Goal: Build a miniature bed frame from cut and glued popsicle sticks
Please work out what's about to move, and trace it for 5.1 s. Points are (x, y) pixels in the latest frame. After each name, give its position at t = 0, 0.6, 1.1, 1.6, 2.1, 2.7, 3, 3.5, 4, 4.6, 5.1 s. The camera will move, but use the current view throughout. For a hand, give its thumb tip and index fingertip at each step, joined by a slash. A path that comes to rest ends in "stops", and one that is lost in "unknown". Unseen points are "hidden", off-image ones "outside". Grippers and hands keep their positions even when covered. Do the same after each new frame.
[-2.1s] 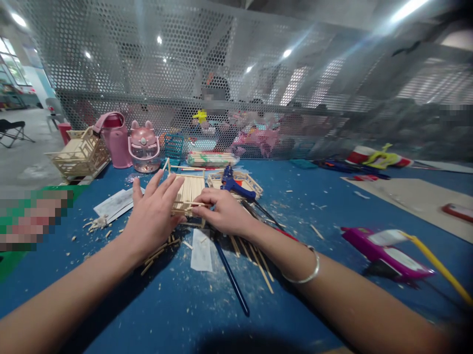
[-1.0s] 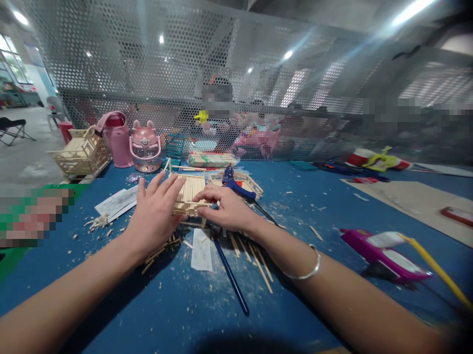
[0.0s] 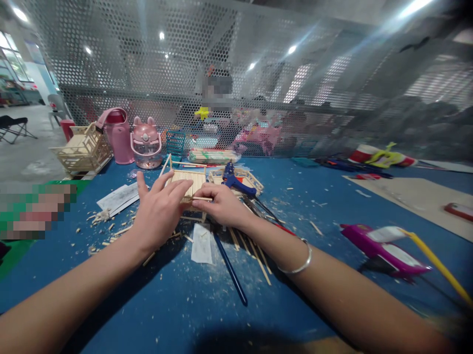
left hand: (185, 200)/(194, 184) (187, 199)/(194, 187) (186, 201)/(193, 187) (186, 202)/(192, 187) (182, 197)/(191, 180) (172, 211)/(157, 178) (173, 213)/(150, 178) (170, 214)/(161, 178) (186, 202)/(197, 173) (190, 206)/(196, 207) (187, 234)/(193, 231)
right hand: (193, 201)/(193, 206) (192, 202)/(190, 206) (197, 201)/(191, 202) (216, 185)/(210, 182) (229, 193)/(221, 193) (207, 207)/(205, 203) (197, 206)/(196, 206) (195, 203)/(191, 204) (195, 203)/(195, 208) (224, 183)/(212, 176) (172, 258)/(161, 256)

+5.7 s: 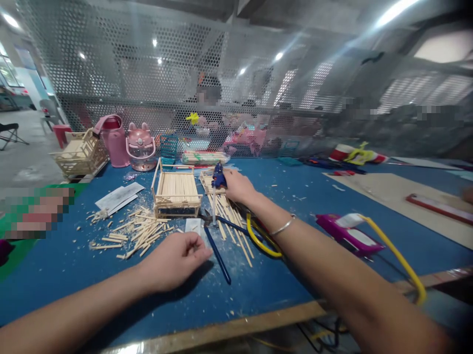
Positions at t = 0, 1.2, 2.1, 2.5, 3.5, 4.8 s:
blue hot glue gun: (219, 178) hidden (223, 197) (222, 197) (242, 184) (229, 178)
left hand: (211, 248)/(200, 259) (191, 241)/(188, 246) (188, 245)/(187, 245) (188, 246)/(187, 245) (188, 245)/(187, 245) (182, 236)/(179, 197)

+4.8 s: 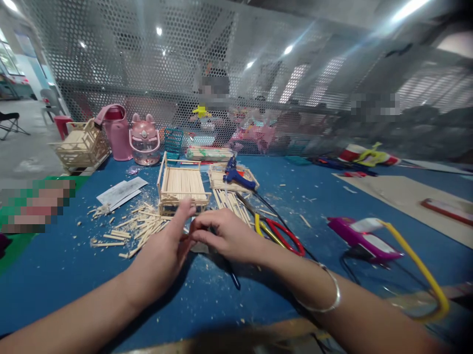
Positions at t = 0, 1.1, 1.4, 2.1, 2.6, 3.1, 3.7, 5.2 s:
left hand: (189, 238)/(187, 196) (186, 196)/(187, 198) (187, 199)/(189, 201) (185, 205)/(202, 181) (189, 201)/(205, 179) (204, 243)/(204, 237) (196, 224)/(195, 223) (186, 218)/(188, 213)
right hand: (194, 234)/(192, 242) (217, 197)/(214, 202) (211, 206)/(207, 210) (203, 206)/(199, 209) (203, 205)/(196, 210) (207, 209)/(205, 198) (195, 206)/(197, 200) (205, 185)/(211, 190)

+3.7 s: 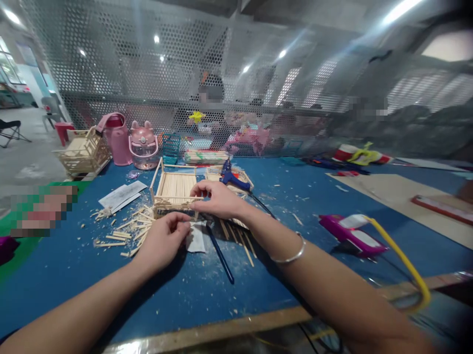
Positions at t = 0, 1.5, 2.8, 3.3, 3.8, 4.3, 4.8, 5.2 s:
left hand: (192, 223)/(192, 223) (184, 218)/(185, 214) (183, 219)/(186, 221) (183, 216)/(185, 208) (184, 217)/(189, 201) (186, 219)/(190, 201) (181, 213)/(182, 199) (182, 203)/(199, 184)
right hand: (191, 207)/(193, 202) (200, 187)/(206, 192) (189, 205)/(189, 204) (186, 205)/(188, 202) (188, 205)/(190, 205) (191, 204)/(191, 205) (190, 205)/(192, 206) (194, 205)/(194, 209)

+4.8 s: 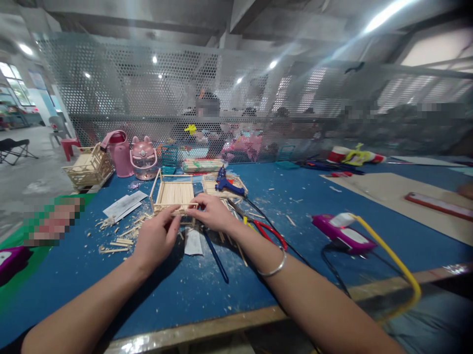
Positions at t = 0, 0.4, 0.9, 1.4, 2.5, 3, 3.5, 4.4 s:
left hand: (178, 217)/(179, 205) (179, 209)/(193, 191) (184, 208)/(197, 194) (182, 206)/(194, 189) (185, 207)/(195, 186) (183, 208)/(195, 186) (183, 209)/(195, 186) (146, 188)/(139, 167)
right hand: (186, 210)/(188, 212) (190, 211)/(190, 214) (184, 213)/(186, 210) (193, 216)/(195, 214) (193, 214)/(189, 208) (208, 181)/(215, 189) (206, 190)/(204, 191) (225, 171)/(226, 184)

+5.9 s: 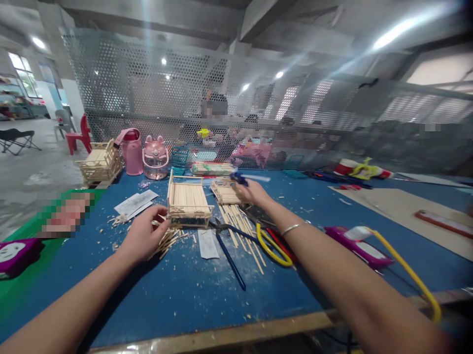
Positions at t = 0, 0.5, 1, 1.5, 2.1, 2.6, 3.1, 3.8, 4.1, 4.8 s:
blue hot glue gun: (239, 182) (250, 174) (255, 177) (250, 204) (243, 201) (243, 201) (246, 202) (239, 198) stops
left hand: (169, 220)/(170, 215) (170, 221)/(173, 214) (173, 216)/(173, 209) (170, 208)/(169, 203) stops

